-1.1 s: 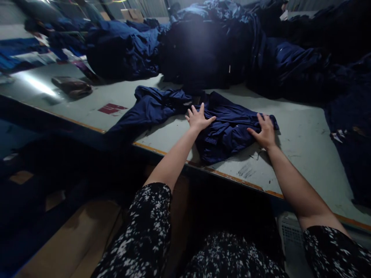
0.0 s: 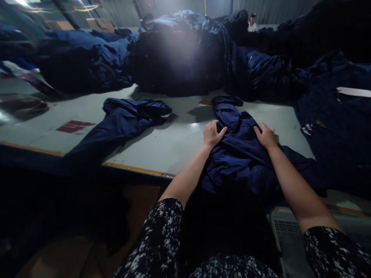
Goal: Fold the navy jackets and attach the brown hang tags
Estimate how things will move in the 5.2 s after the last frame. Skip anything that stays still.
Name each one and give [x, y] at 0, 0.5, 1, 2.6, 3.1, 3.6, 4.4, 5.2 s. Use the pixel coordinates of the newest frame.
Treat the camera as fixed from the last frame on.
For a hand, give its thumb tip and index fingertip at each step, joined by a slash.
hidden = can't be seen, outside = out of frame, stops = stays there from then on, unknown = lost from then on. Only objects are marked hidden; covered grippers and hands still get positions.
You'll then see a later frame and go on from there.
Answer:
navy hooded jacket: [241, 153] [239, 155] [241, 151] [240, 131] [239, 147] [231, 149] [234, 159] [231, 147]
left hand: [225, 128]/[220, 123] [223, 127]/[225, 127] [215, 125]/[215, 125] [189, 118]/[192, 117] [228, 134]/[223, 117] [190, 127]/[197, 120] [217, 153]/[220, 139] [203, 126]/[205, 120]
right hand: [253, 128]/[256, 122] [261, 126]/[255, 120] [275, 125]/[271, 120] unknown

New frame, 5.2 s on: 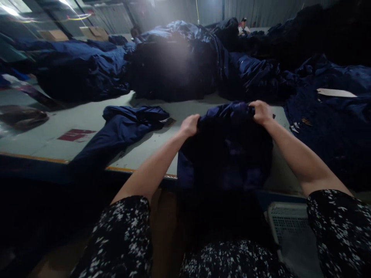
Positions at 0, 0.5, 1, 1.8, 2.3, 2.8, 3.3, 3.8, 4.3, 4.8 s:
navy hooded jacket: [226, 147] [227, 95] [233, 120] [230, 120] [231, 120] [231, 132] [223, 131] [221, 133] [226, 140] [227, 145]
left hand: [199, 128]/[201, 123] [187, 99]/[196, 94] [218, 118]/[223, 109] [219, 127]/[215, 127] [220, 129]/[219, 125] [216, 118]/[218, 127] [183, 127]/[180, 127] [200, 129]/[205, 126] [215, 139]/[215, 131] [217, 143]/[215, 138]
right hand: [250, 114]/[247, 108] [259, 104]/[251, 98] [251, 141]/[237, 133] [270, 102]/[269, 104] [275, 119]/[274, 121] [252, 117]/[251, 119] [270, 135]/[269, 135] [256, 126]/[253, 123] [253, 138]/[252, 142] [257, 134]/[262, 133]

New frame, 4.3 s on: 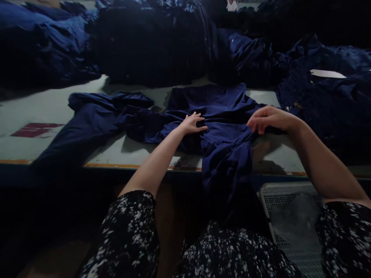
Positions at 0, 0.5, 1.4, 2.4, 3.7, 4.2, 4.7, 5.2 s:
navy hooded jacket: [219, 127] [220, 133] [219, 145] [213, 144] [217, 127] [215, 123] [217, 143] [218, 135]
left hand: [207, 127]/[206, 119] [209, 132]/[207, 126] [177, 98]/[181, 94] [152, 93]/[156, 98] [135, 44]/[135, 42] [138, 39]/[139, 44] [171, 86]/[164, 84] [181, 116]/[182, 119]
right hand: [248, 123]/[246, 128] [250, 120]/[255, 119] [255, 93]/[252, 92] [260, 92]/[254, 91] [270, 47]/[272, 43] [264, 42]/[266, 45] [243, 88]/[247, 85] [242, 107]/[242, 108]

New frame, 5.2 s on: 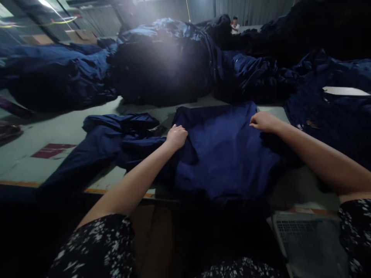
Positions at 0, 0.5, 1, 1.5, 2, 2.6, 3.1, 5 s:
navy hooded jacket: [223, 154] [221, 151] [219, 147] [217, 145] [213, 146] [211, 144] [209, 143] hidden
left hand: [186, 136]/[187, 137] [193, 137]/[190, 128] [195, 130]/[193, 123] [199, 146]/[198, 136] unknown
right hand: [249, 125]/[249, 125] [246, 137]/[247, 128] [242, 130]/[242, 123] [238, 155]/[236, 144] [243, 149]/[239, 141] [284, 134]/[281, 135] [282, 139]/[282, 131] unknown

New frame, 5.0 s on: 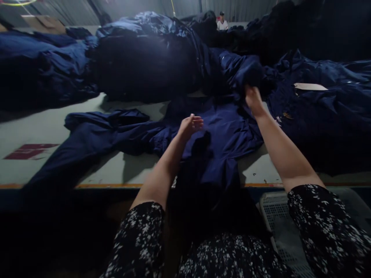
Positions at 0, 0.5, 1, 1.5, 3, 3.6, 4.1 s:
navy hooded jacket: hidden [211, 138] [210, 137] [208, 134] [220, 138] [217, 136] [214, 137]
left hand: [196, 113]/[202, 120] [182, 118]/[179, 121] [200, 125]/[201, 121] [237, 125]/[239, 126] [184, 137]/[192, 131] [198, 132]/[195, 125] [185, 129]/[184, 122]

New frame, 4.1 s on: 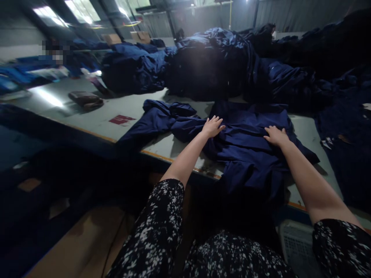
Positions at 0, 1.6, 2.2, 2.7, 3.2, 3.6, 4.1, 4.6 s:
left hand: [223, 126]/[223, 120] [205, 140]/[199, 127] [201, 141]/[198, 135] [199, 146]/[201, 140] [197, 146]/[201, 140] [197, 147]/[200, 139] [192, 145]/[195, 141] [199, 122]/[202, 121]
right hand: [261, 136]/[261, 130] [274, 127]/[277, 131] [272, 130]/[279, 134] [277, 125]/[276, 123] [209, 123]/[214, 122] [211, 120]/[213, 118] [220, 112]/[219, 111] [284, 127]/[284, 134]

